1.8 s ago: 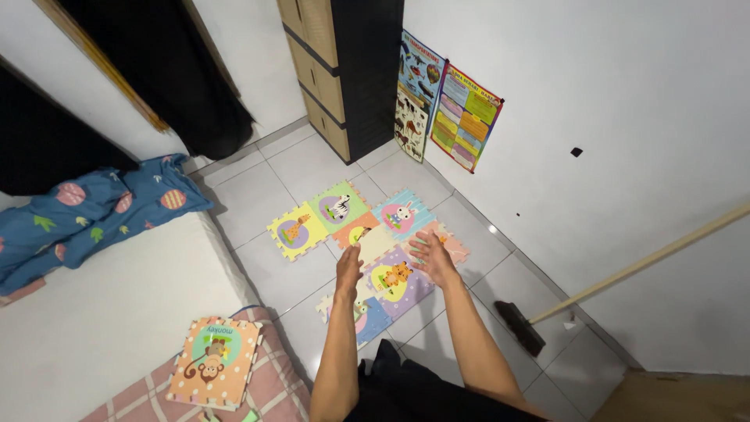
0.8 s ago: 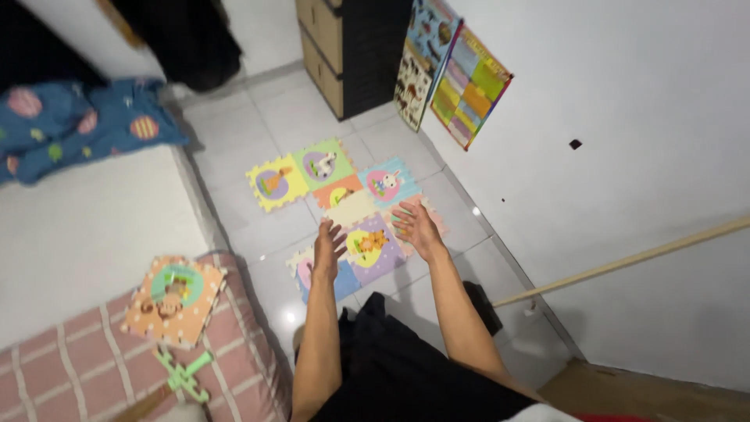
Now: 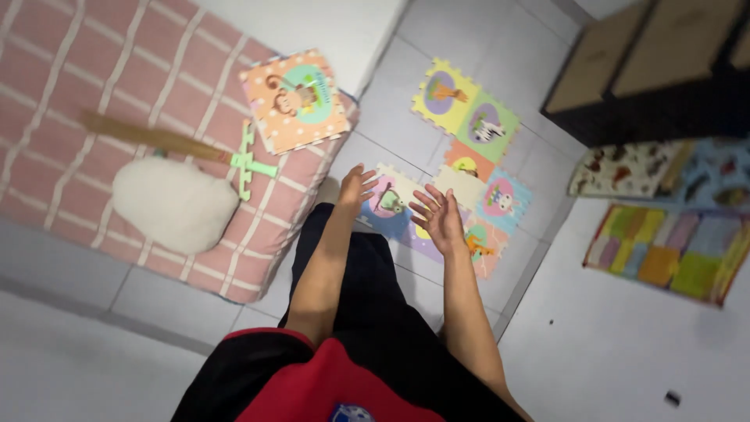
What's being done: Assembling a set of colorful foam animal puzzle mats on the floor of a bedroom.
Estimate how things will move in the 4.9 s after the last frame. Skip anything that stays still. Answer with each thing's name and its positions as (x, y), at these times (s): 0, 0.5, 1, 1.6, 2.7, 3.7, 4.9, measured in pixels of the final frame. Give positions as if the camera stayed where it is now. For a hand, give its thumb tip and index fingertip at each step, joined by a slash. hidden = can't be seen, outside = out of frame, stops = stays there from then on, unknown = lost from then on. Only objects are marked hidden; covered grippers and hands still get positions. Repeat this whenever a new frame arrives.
orange monkey foam tile: (296, 102) (296, 102) (297, 105) (292, 106) (491, 291) (564, 352) (531, 381)
left hand: (360, 165)/(363, 162) (307, 118)/(312, 126) (281, 146)/(267, 148) (286, 152)/(285, 152) (428, 265)/(435, 258) (513, 322)/(518, 314) (472, 278)/(467, 288)
right hand: (451, 187)/(425, 184) (356, 139)/(350, 148) (344, 136)/(348, 133) (341, 128)/(353, 123) (461, 346)/(458, 336) (503, 408)/(507, 382) outside

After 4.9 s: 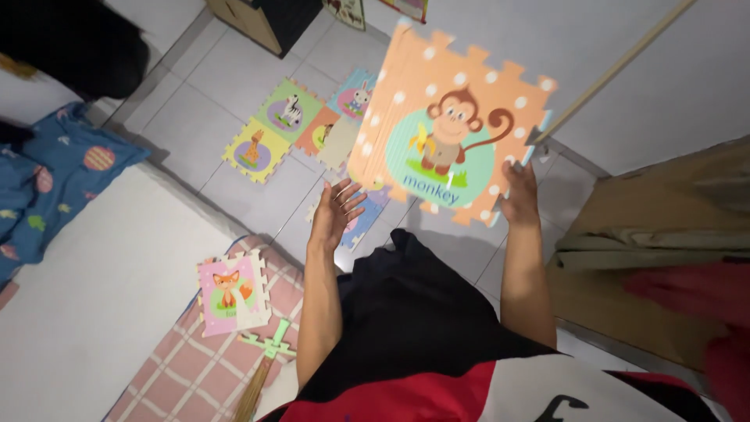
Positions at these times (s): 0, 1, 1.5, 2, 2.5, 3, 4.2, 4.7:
orange monkey foam tile: (451, 127) (534, 109) (503, 91) (552, 97) (565, 84) (573, 71) outside outside
left hand: (325, 184)/(350, 183) (265, 236)/(285, 224) (267, 230)/(286, 217) (234, 274)/(235, 262) (231, 292)/(232, 280) (236, 260)/(241, 250) (144, 92)/(175, 89) (87, 72)/(142, 64)
right hand: (506, 164)/(512, 151) (517, 169)/(511, 163) (509, 157)/(504, 152) (532, 153)/(519, 143) (550, 137)/(538, 136) (556, 150)/(548, 146) (380, 41)/(364, 37) outside

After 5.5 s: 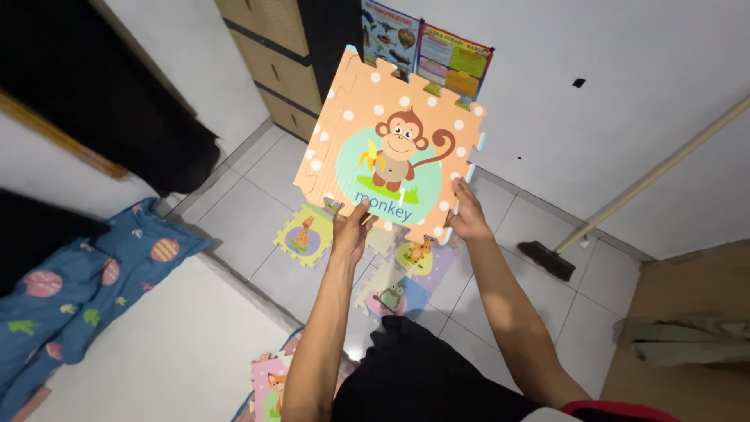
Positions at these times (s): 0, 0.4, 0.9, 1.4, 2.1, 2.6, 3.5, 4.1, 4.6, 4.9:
orange monkey foam tile: (393, 145) (388, 142) (347, 138) (363, 134) (339, 86) (385, 70) (339, 85) (319, 150) (361, 156) (362, 156)
left hand: (366, 202)/(354, 197) (367, 198)/(367, 194) (274, 190)/(284, 187) (209, 193)/(225, 187) (215, 115)/(218, 112) (257, 63)/(267, 73) (286, 67)/(293, 73) (299, 152)/(301, 152) (336, 170)/(336, 162) (334, 173)/(335, 162)
right hand: (459, 178)/(455, 176) (437, 200)/(434, 192) (386, 193)/(398, 187) (386, 191)/(406, 190) (370, 135)/(377, 130) (399, 101)/(400, 103) (353, 149)/(359, 152) (329, 222)/(337, 226) (366, 206)/(372, 204) (370, 198)/(376, 193)

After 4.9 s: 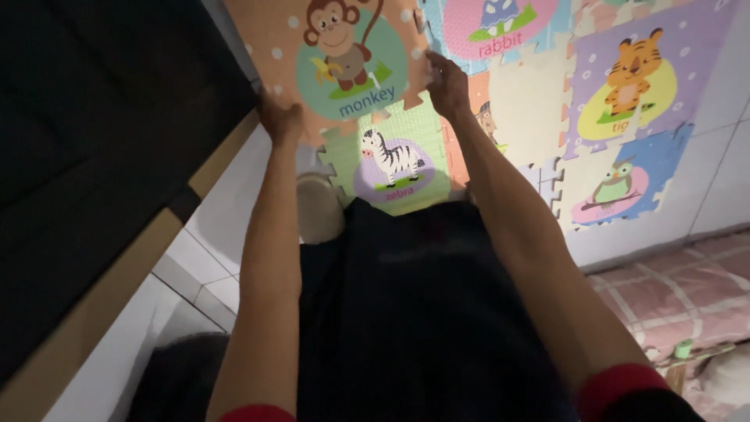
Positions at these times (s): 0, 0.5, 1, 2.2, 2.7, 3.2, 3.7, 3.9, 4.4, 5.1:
orange monkey foam tile: (336, 49) (341, 57) (344, 61) (342, 59) (331, 50) (331, 36) (312, 42) stops
left hand: (297, 101)/(263, 78) (294, 99)/(256, 75) (300, 96)/(265, 71) (326, 107)/(276, 74) (340, 114)/(336, 69) (336, 111)/(341, 65) (422, 253)/(419, 222) (457, 349)/(437, 303) outside outside
right hand: (432, 78)/(431, 52) (431, 82)/(434, 65) (435, 72)/(439, 68) (401, 85)/(430, 54) (380, 74)/(399, 34) unknown

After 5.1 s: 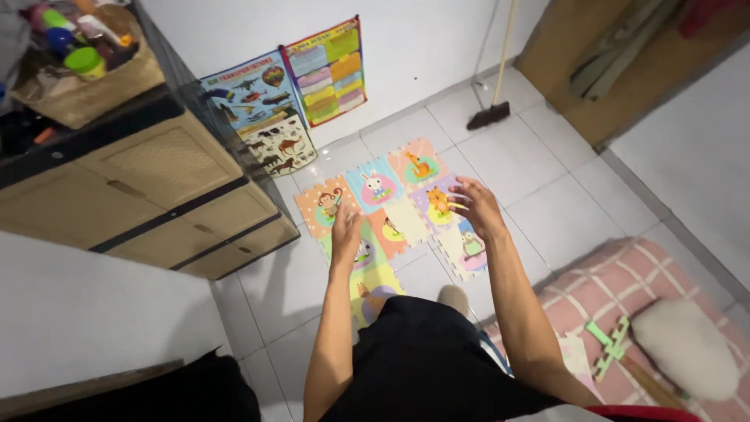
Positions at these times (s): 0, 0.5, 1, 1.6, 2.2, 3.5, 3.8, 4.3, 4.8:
left hand: (360, 213)/(343, 197) (422, 183)/(405, 173) (419, 223)/(404, 225) (381, 222)/(384, 226) (367, 258)/(374, 266) (385, 297)/(391, 309) (383, 295)/(386, 303) (388, 292)/(388, 301) (418, 288)/(416, 285)
right hand: (464, 184)/(457, 180) (550, 177)/(538, 176) (545, 174)/(530, 179) (487, 169)/(475, 174) (459, 221)/(455, 229) (464, 248)/(463, 261) (459, 245)/(460, 256) (460, 246)/(462, 255) (467, 252)/(464, 255)

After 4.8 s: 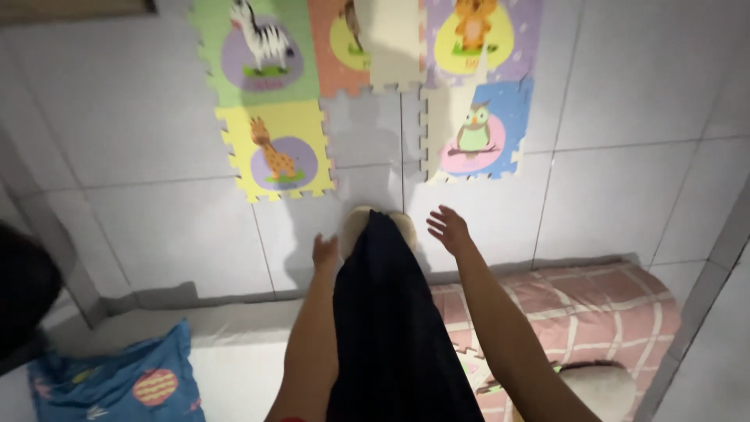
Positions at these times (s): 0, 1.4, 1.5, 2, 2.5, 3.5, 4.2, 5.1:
pink fox foam tile: (471, 369) (471, 369) (471, 369) (471, 369) (471, 369) (471, 369) (432, 388) outside
right hand: (445, 206)/(439, 203) outside outside outside outside outside (390, 360)/(386, 351) outside

